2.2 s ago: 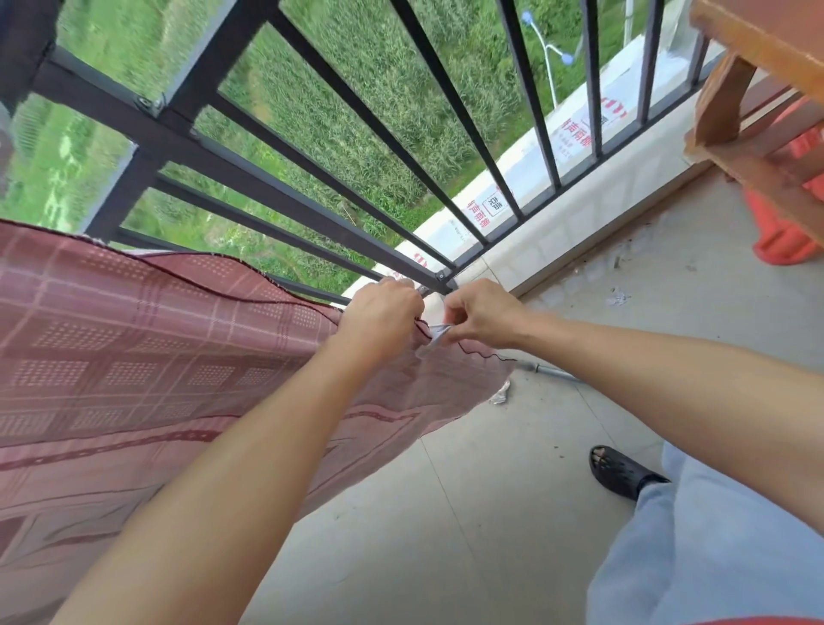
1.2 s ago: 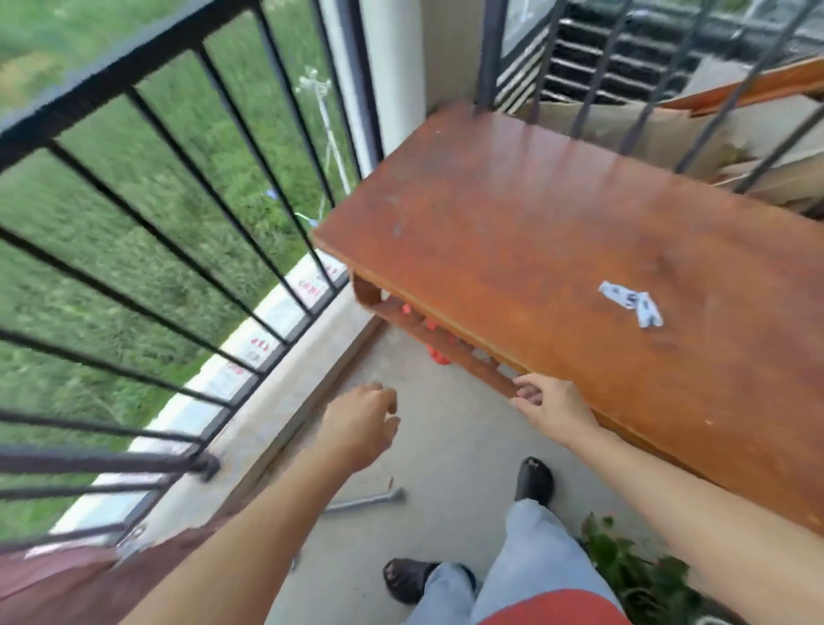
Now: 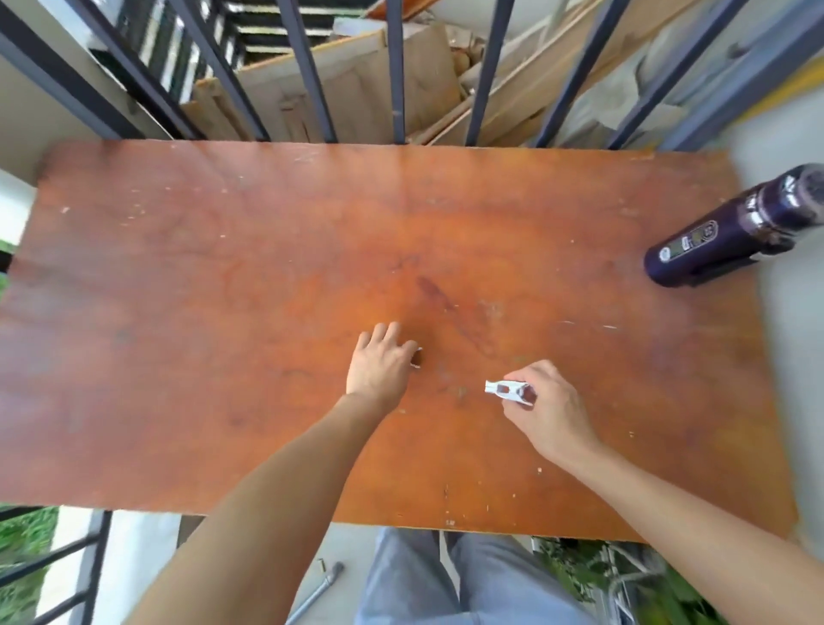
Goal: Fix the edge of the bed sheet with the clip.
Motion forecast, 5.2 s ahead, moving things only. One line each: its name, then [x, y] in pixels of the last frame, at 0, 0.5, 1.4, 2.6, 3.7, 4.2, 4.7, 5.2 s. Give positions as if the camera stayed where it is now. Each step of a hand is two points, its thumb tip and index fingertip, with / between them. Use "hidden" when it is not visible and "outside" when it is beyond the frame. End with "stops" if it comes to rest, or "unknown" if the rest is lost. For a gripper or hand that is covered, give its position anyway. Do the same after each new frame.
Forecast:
light gray plastic clip: [510, 390] [372, 449] hidden hidden hidden hidden hidden hidden
light gray plastic clip: [416, 357] [277, 500] outside hidden hidden hidden hidden hidden
left hand: [404, 360]/[413, 347] [264, 506]/[262, 476] outside unknown
right hand: [509, 407]/[504, 388] [390, 431]/[373, 410] outside unknown

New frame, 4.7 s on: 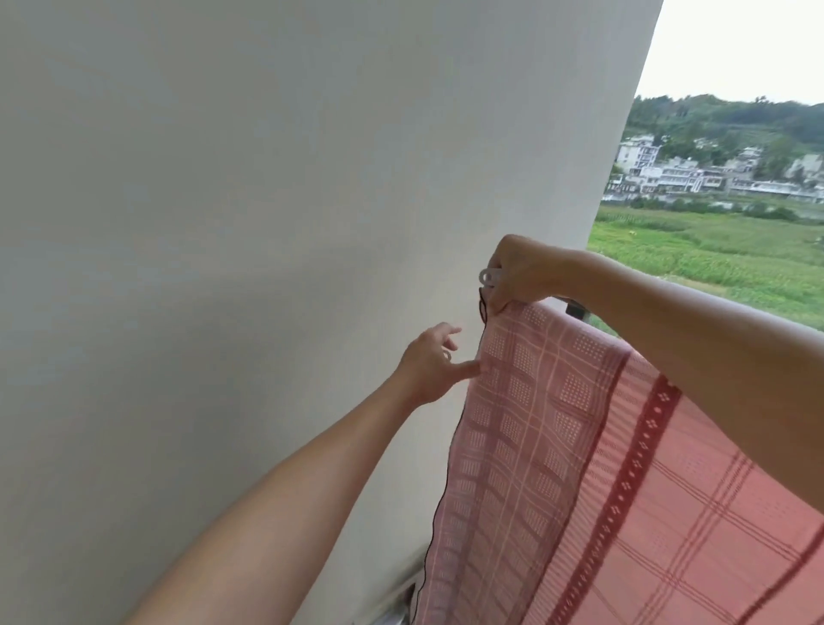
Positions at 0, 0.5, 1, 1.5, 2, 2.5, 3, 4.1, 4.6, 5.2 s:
pink patterned bed sheet: [618, 477] [570, 466] [544, 449] [537, 454] [547, 458] [549, 458] [567, 461] [525, 487] stops
light gray plastic clip: [491, 277] [491, 258] [447, 274] [473, 325] [482, 320] [485, 328] [485, 295] [489, 322] stops
light gray plastic clip: [447, 353] [453, 348] [459, 343] hidden hidden hidden [445, 382] [423, 369] [362, 422] [397, 476]
left hand: [489, 362]/[461, 328] [487, 348]/[482, 356] [493, 346]/[489, 351] [481, 358]/[483, 363] [474, 352]/[477, 353] [472, 349]/[476, 349] [488, 349]/[493, 353] [453, 344]/[456, 331] [372, 442]/[380, 415] [386, 525]/[395, 516]
right hand: [487, 316]/[503, 304] [457, 282]/[466, 266] [431, 271]/[438, 259] [451, 313]/[456, 309] [459, 300]/[465, 299] [465, 310]/[471, 305] [476, 281]/[485, 276] [471, 313]/[486, 297] [404, 376]/[415, 368] [401, 457]/[407, 459]

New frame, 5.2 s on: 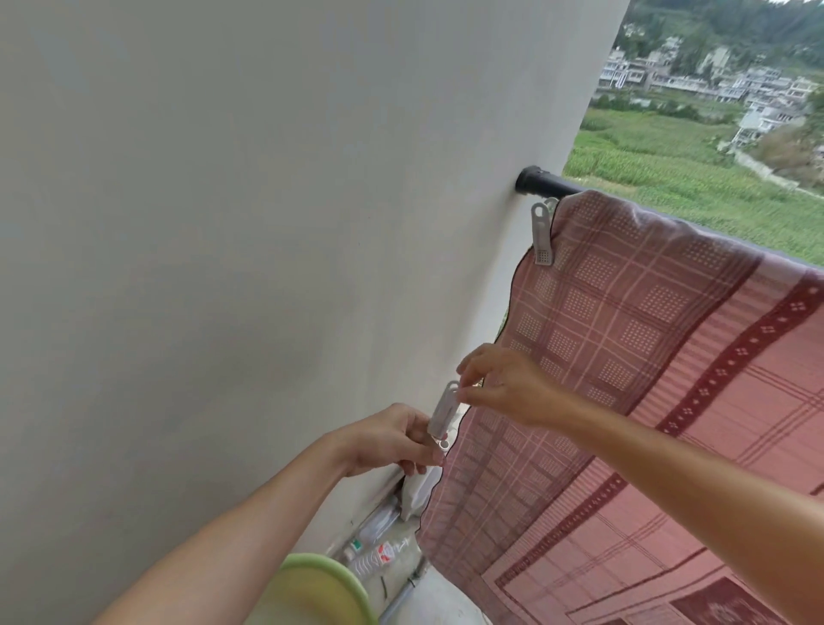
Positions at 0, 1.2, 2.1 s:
pink patterned bed sheet: [637, 412] [598, 413] [571, 438]
light gray plastic clip: [444, 411] [448, 366] [454, 413]
left hand: [439, 459]/[441, 447] [470, 423]/[478, 428] [465, 433]/[464, 435]
right hand: [453, 393]/[459, 394] [447, 351]/[454, 354] [453, 387]/[447, 397]

